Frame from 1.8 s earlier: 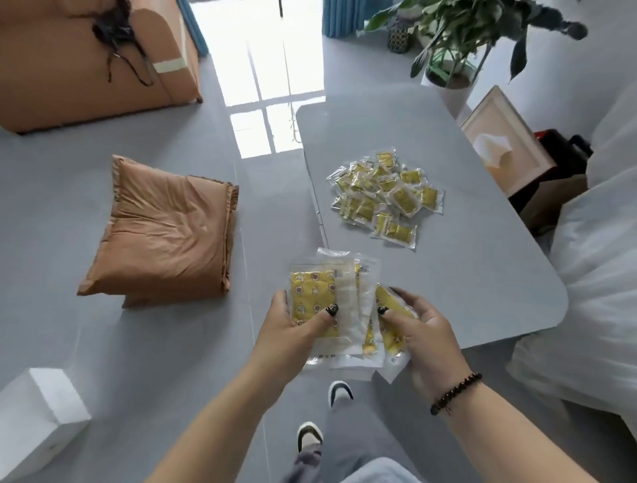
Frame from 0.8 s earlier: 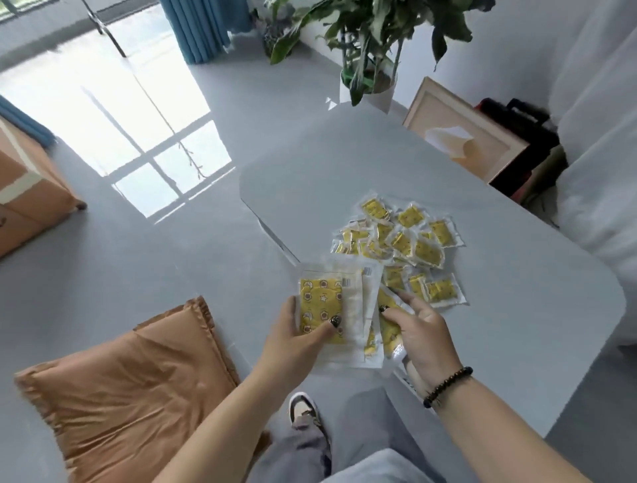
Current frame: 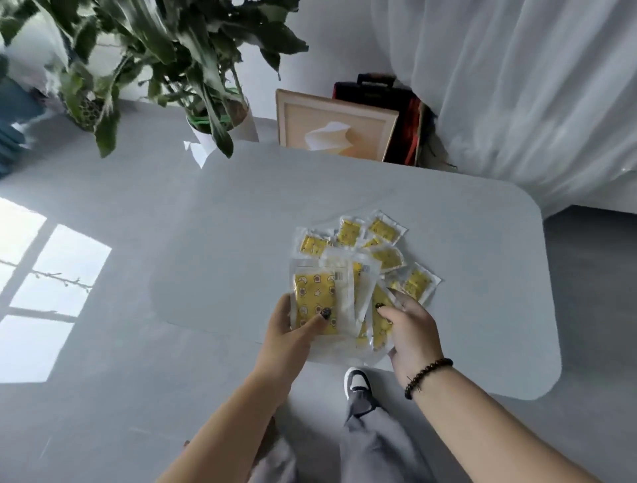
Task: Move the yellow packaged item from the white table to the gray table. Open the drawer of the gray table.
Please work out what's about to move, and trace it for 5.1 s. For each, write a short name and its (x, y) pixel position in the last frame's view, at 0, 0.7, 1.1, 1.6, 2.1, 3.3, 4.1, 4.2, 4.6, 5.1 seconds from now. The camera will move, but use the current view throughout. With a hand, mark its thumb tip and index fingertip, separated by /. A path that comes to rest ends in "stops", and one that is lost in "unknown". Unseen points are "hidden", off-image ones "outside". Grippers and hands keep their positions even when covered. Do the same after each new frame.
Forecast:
bunch of yellow packets: (338, 302) (329, 270) (316, 274) stops
gray table drawer: hidden hidden hidden hidden hidden (330, 361) (330, 361) (330, 361) (328, 369) (331, 386)
left hand: (323, 319)/(320, 303) (318, 277)/(315, 272) (313, 301)/(298, 276) (315, 322)/(323, 297) (314, 326)/(325, 304) (303, 325)/(303, 306) (295, 390)/(304, 372) (292, 392)/(301, 372) (281, 385)/(287, 363) (290, 384)/(287, 371)
right hand: (377, 308)/(384, 288) (356, 280)/(363, 274) (344, 310)/(351, 289) (339, 318)/(347, 293) (331, 329)/(334, 299) (322, 341)/(327, 319) (315, 386)/(320, 361) (304, 383)/(313, 356) (309, 388)/(318, 378) (319, 383)/(318, 367)

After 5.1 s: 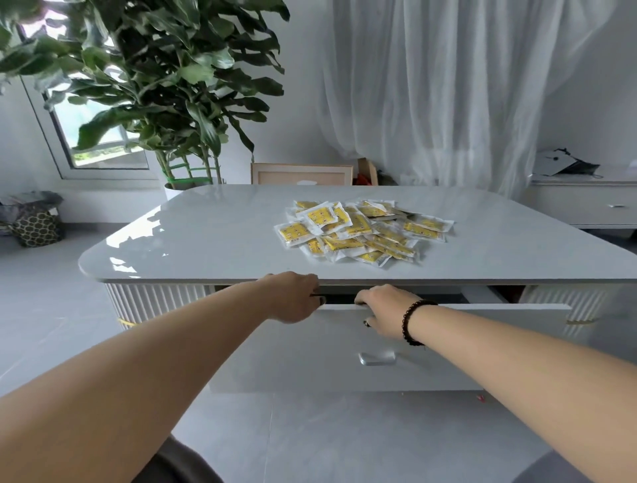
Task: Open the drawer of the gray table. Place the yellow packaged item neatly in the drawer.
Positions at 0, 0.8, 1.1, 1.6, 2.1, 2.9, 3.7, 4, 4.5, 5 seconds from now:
gray table drawer: (383, 344) (396, 387) (356, 294) stops
stack of yellow packets: (343, 244) (343, 244) (343, 244) (343, 244) (341, 241) (325, 233) (332, 245) (339, 229) (317, 222) (327, 241)
left hand: (320, 297)/(310, 295) (334, 322)/(330, 310) (322, 281)/(316, 278) (339, 247)/(314, 241) (325, 228)/(319, 231) (311, 223)/(299, 219) (330, 226)/(325, 226) (337, 237)/(320, 218) (297, 219)/(295, 226) (314, 218)/(315, 223)
right hand: (365, 318)/(356, 301) (375, 383)/(375, 367) (368, 355)/(369, 349) (357, 248)/(359, 250) (359, 229)/(372, 218) (358, 223)/(378, 212) (341, 235)/(353, 233) (357, 226)/(361, 216) (354, 228)/(359, 217) (351, 210)/(354, 205)

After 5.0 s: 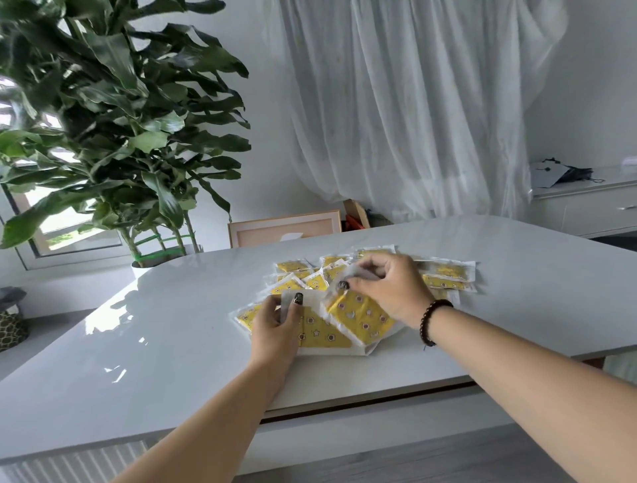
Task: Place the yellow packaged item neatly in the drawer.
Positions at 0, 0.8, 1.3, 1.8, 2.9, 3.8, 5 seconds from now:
stack of yellow packets: (318, 330) (325, 323) (293, 303) (294, 304) (297, 305) (293, 304) (305, 310)
stack of yellow packets: hidden hidden (354, 325) (356, 324) (386, 290) (346, 288) (345, 288)
left hand: (297, 298)/(299, 305) (335, 330)/(320, 305) (290, 300)/(279, 298) (284, 298)/(272, 300) (286, 297)/(272, 302) (283, 296)/(270, 303) (295, 312)/(302, 318)
right hand: (344, 282)/(348, 277) (341, 315)/(341, 295) (329, 335)/(352, 310) (348, 329)/(351, 309) (415, 270)/(421, 281) (362, 290)/(336, 274) (362, 305)/(360, 298)

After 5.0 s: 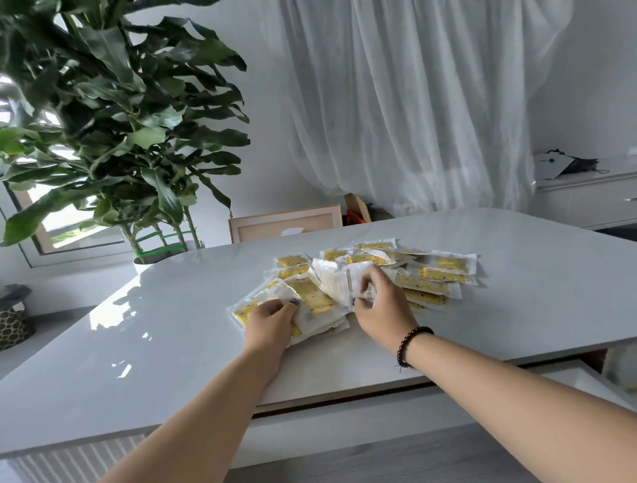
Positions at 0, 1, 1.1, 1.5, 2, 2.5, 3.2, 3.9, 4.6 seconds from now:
stack of yellow packets: (304, 304) (315, 327) (316, 334) (317, 320) (313, 306) (320, 307) (322, 331) (275, 405) (145, 470)
stack of yellow packets: (343, 282) (340, 305) (336, 312) (346, 295) (356, 305) (363, 307) (414, 311) (404, 361) outside
left hand: (294, 306)/(301, 312) (299, 303)/(313, 309) (299, 300)/(317, 305) (299, 291)/(314, 300) (313, 294)/(315, 304) (331, 320)/(323, 315) (303, 330)/(305, 316) (276, 409)/(263, 382) (130, 481)/(107, 468)
right hand: (361, 299)/(358, 292) (344, 306)/(352, 271) (339, 313)/(344, 284) (350, 296)/(366, 272) (359, 307)/(361, 267) (351, 307)/(343, 271) (410, 305)/(400, 294) (385, 373)/(394, 339) outside/(275, 461)

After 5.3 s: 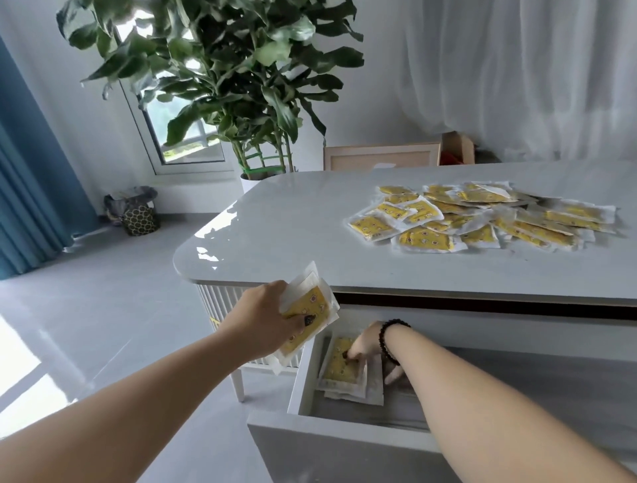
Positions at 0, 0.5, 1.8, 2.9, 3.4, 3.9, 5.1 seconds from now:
stack of yellow packets: (304, 315) (304, 320) (301, 322) (341, 349) (376, 328) (391, 343) (379, 366)
stack of yellow packets: (348, 367) (340, 362) (340, 365) stops
left hand: (303, 315)/(292, 309) (307, 319)/(307, 297) (305, 324)/(303, 303) (347, 362)/(340, 340) (382, 342)/(374, 304) (380, 315)/(368, 305) (329, 387)/(331, 385)
right hand: (351, 354)/(363, 345) (358, 362)/(356, 356) (369, 353)/(370, 352) (392, 340)/(382, 309) (423, 331)/(438, 331) (413, 363)/(408, 345) (396, 365)/(406, 363)

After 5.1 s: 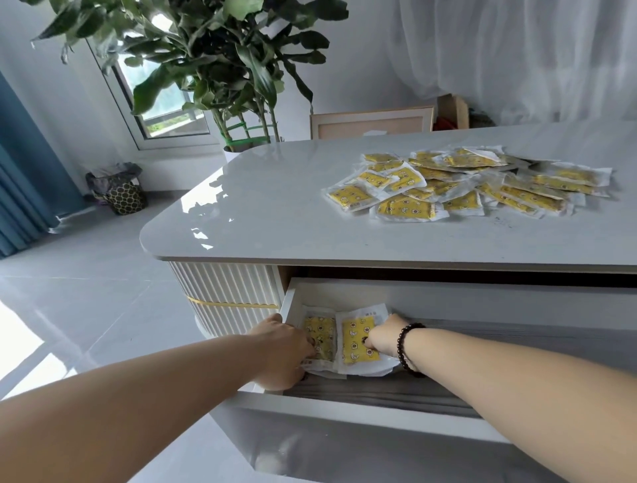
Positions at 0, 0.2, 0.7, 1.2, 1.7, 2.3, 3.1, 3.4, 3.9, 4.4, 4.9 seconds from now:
yellow packet in clear wrapper: (407, 208) (407, 208) (407, 208) (407, 208) (407, 208) (407, 208) (414, 204) (394, 188) (434, 190) (425, 192) (421, 200)
small bunch of yellow packets: (523, 197) (523, 197) (523, 197) (523, 197) (523, 197) (518, 187) (475, 198) (475, 204) (517, 183) (501, 176) (493, 159)
left hand: (303, 362)/(307, 360) (303, 362)/(309, 360) (310, 356)/(315, 352) (323, 337)/(332, 326) (376, 233)/(375, 224) (414, 201)/(356, 193) (419, 208)/(392, 193) (390, 179)/(366, 169) (435, 211)/(422, 175) (406, 175)/(408, 179) (410, 180)/(402, 188)
right hand: (373, 339)/(381, 337) (369, 339)/(383, 343) (349, 383)/(378, 318) (360, 354)/(391, 342) (491, 241)/(512, 252) (509, 194)/(547, 178) (477, 208)/(474, 179) (469, 208)/(495, 168) (507, 196)/(543, 141) (515, 167)/(520, 177) (500, 158)/(508, 146)

